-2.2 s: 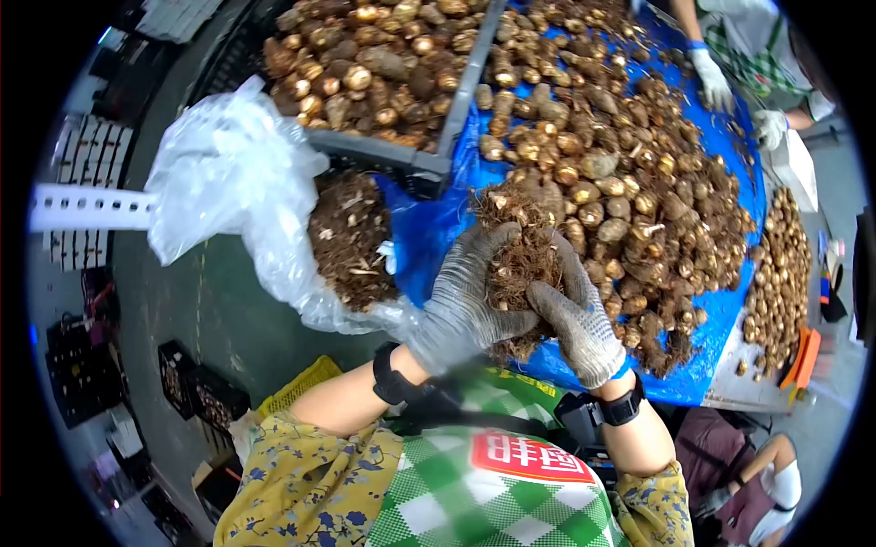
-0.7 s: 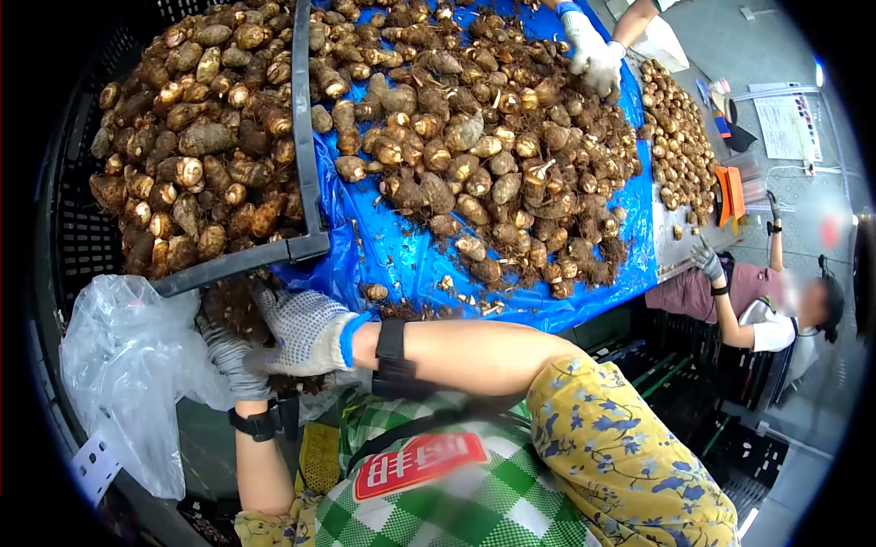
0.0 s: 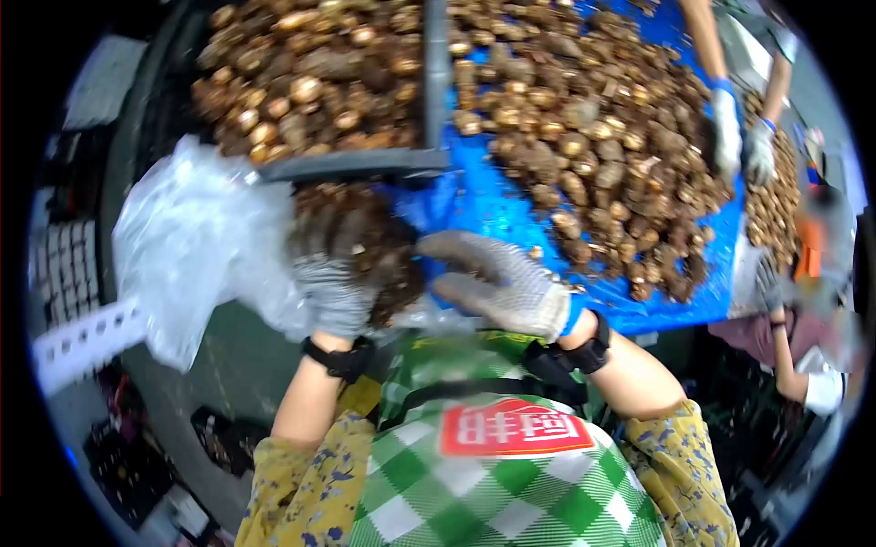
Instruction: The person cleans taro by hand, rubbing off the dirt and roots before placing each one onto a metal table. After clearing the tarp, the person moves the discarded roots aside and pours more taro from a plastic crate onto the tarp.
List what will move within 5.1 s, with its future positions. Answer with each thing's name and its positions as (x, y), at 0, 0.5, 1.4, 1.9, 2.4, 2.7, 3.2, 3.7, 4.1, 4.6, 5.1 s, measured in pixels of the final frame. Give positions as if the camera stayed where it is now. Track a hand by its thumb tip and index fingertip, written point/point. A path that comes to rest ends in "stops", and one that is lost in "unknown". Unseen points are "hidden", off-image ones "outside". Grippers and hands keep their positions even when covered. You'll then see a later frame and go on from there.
clump of taro roots and dirt: (359, 246) (374, 267) stops
small round taro: hidden (706, 234) (706, 234) (708, 234) (731, 273) (722, 279) (735, 267) (741, 255) (753, 256) (764, 257) (764, 257)
oval brown taro: hidden hidden (692, 236) (692, 236) (692, 236) (692, 236) (692, 236) (692, 236) (696, 236) (706, 235) (732, 270)
left hand: (383, 252)/(357, 213) (376, 240)/(373, 197) (725, 312)/(725, 290) (724, 278)/(718, 273) (743, 269)/(739, 274) (727, 292)/(738, 253) (746, 245)/(742, 266) (750, 265)/(737, 280) (726, 234)/(722, 230) (730, 232)/(721, 235) (759, 255)/(747, 252)
right hand: (443, 288)/(428, 248) (568, 284)/(551, 258) (697, 303)/(706, 273) (722, 246)/(724, 233) (747, 282)/(752, 266) (741, 268)/(739, 269) (752, 275)/(753, 245) (754, 255)/(746, 255) (752, 229)/(743, 222) (722, 246)/(725, 229) (751, 275)/(751, 263)

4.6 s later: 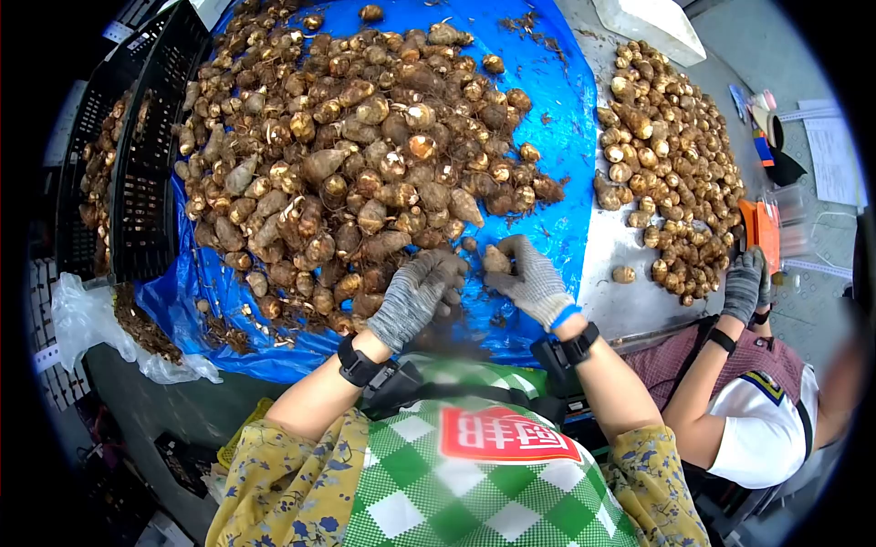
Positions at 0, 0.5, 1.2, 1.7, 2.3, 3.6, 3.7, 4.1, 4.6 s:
oval brown taro: (495, 260) (496, 315) (485, 293) (502, 292) (542, 276) hidden hidden hidden hidden
large reddish-brown taro: hidden hidden hidden hidden hidden (502, 304) (503, 320) (504, 323) (502, 327)
left hand: (455, 263)/(462, 266) (496, 299)/(492, 291) (467, 287)/(488, 291) (488, 305)/(491, 302) (475, 277)/(475, 310) (505, 316)/(514, 289) (511, 347)/(522, 291) (512, 327)/(517, 286) (504, 359)/(517, 290)
right hand: (489, 278)/(502, 250) (477, 335)/(484, 312) (499, 322)/(506, 290) (499, 324)/(502, 281) (554, 275)/(533, 263) (489, 333)/(518, 301) (489, 346)/(512, 305) (490, 368)/(511, 369) (510, 349)/(516, 300)

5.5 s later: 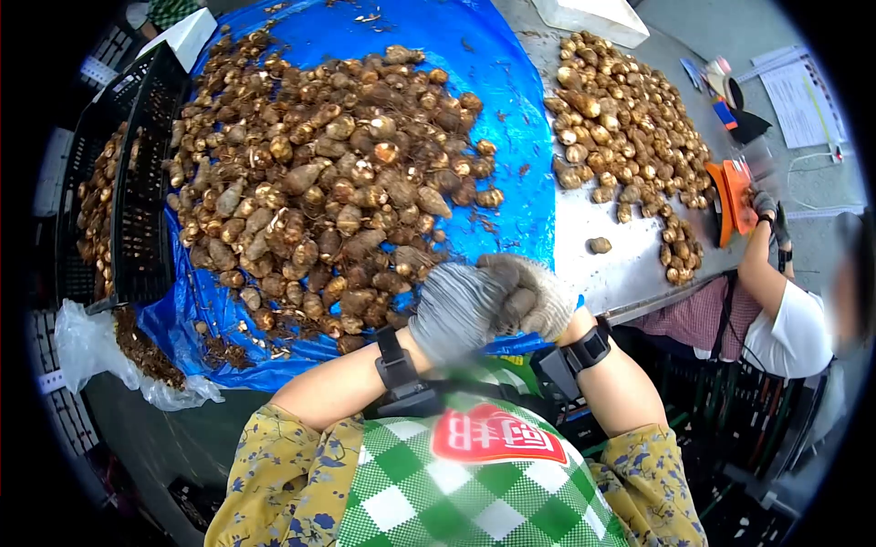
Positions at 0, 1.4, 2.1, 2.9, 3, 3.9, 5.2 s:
large reddish-brown taro: hidden (493, 275) (460, 277) (463, 292) (465, 294) (488, 322) (484, 302)
left hand: (523, 294)/(514, 276) (495, 300)/(490, 245) (437, 251)/(477, 278) (443, 252)/(479, 284) (441, 253)/(476, 283) (481, 293)/(487, 285) (473, 265)/(480, 299)
right hand: (487, 318)/(484, 265) (496, 281)/(501, 283) (501, 288)/(507, 290) (498, 307)/(506, 305) (501, 300)/(502, 286) (487, 298)/(493, 304) (492, 313)/(483, 276)

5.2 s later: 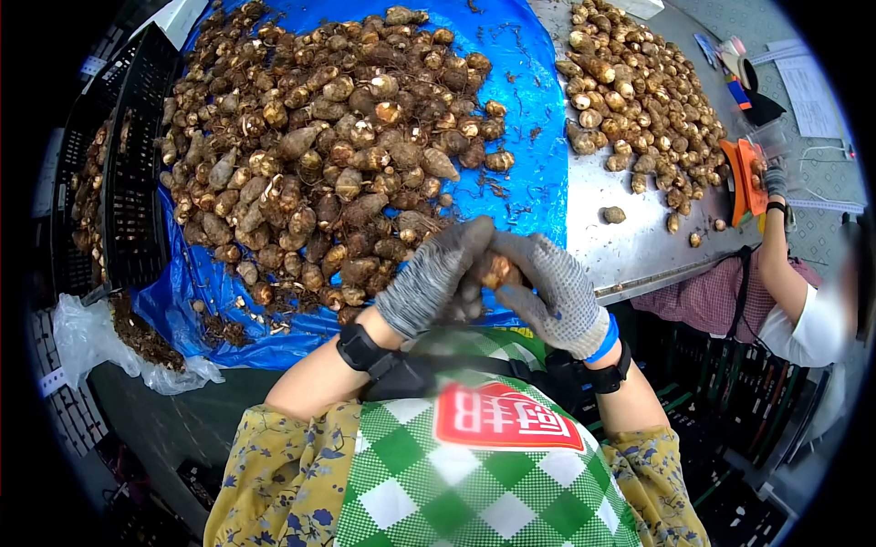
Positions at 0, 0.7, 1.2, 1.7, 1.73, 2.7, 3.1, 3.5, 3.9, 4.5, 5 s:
large reddish-brown taro: (497, 271) (517, 241) (497, 266) (57, 216) (57, 216) hidden hidden hidden hidden hidden hidden
small tapered taro: hidden hidden hidden hidden hidden hidden (515, 212) (515, 212) (518, 197) (465, 247) (468, 270)
left hand: (486, 230)/(492, 268) (493, 217)/(508, 242) (477, 249)/(482, 252) (59, 241)/(77, 213) (59, 245)/(75, 218) (116, 138)/(151, 94) (70, 136)/(139, 56) (150, 176)/(196, 132) (325, 186)/(382, 185) (463, 230)/(474, 242) (472, 284)/(474, 242)
right hand: (506, 284)/(496, 242) (539, 217)/(509, 216) (498, 232)/(491, 231) (526, 215)/(516, 217) (526, 214)/(517, 216) (575, 141)/(573, 122) (626, 101)/(615, 8) (573, 163)/(572, 145) (519, 215)/(529, 187) (465, 277)/(472, 230) (461, 290)/(472, 268)

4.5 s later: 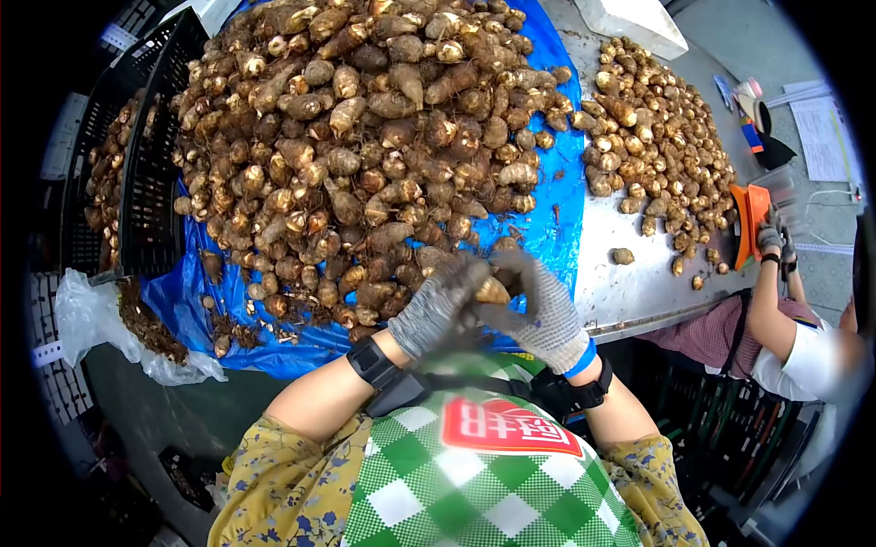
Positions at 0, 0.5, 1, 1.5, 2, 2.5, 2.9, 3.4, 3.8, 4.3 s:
small tapered taro: (491, 289) (492, 310) (503, 294) (495, 301) hidden hidden hidden hidden hidden hidden
round taro with pale tip: (504, 281) (504, 281) (504, 281) (504, 281) (504, 281) (494, 274) (485, 293) (490, 311) (489, 318) (482, 322)
left hand: (486, 269)/(493, 279) (491, 320)/(495, 280) (485, 290)/(486, 325) (479, 279)/(487, 307) (405, 321)/(396, 333) (454, 270)/(461, 271) (485, 311)/(493, 276) (486, 324)/(498, 288) (489, 336)/(498, 295) (496, 346)/(497, 298)
right hand: (484, 313)/(495, 269) (480, 325)/(490, 304) (514, 295)/(508, 274) (486, 328)/(478, 287) (622, 255)/(596, 255) (487, 297)/(497, 257) (477, 326)/(500, 292) (517, 289)/(522, 300) (508, 304)/(522, 313) (494, 304)/(512, 308)

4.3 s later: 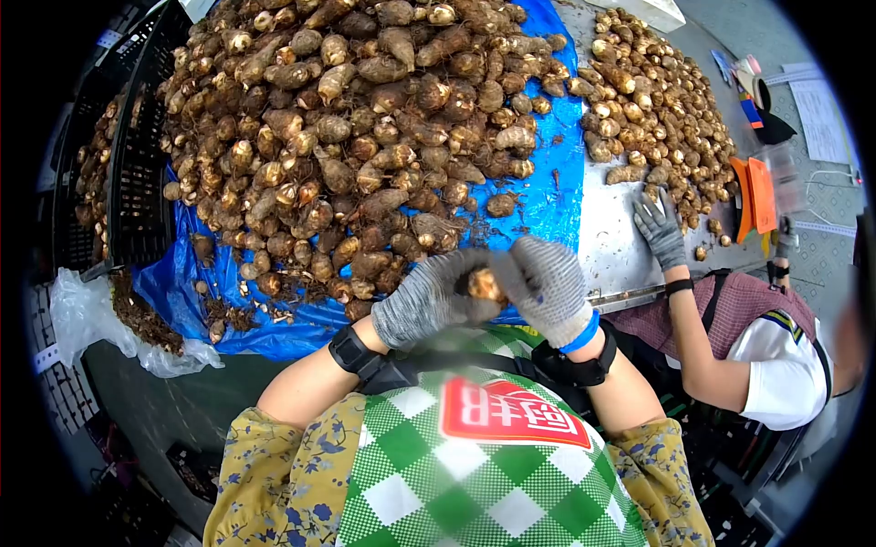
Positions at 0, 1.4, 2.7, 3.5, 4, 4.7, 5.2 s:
round taro with pale tip: (483, 286) (479, 253) (502, 276) (500, 267) (492, 277) (267, 183) (160, 191)
left hand: (499, 311)/(498, 261) (473, 253)/(493, 259) (495, 235)/(520, 273) (481, 230)/(521, 274) (497, 262)/(500, 267) (253, 186)/(301, 166) (141, 190)/(170, 164)
right hand: (496, 265)/(515, 270) (481, 266)/(490, 220) (494, 250)/(488, 226) (508, 252)/(493, 235) (479, 303)/(490, 247) (563, 149)/(548, 134) (590, 51)/(604, 47)

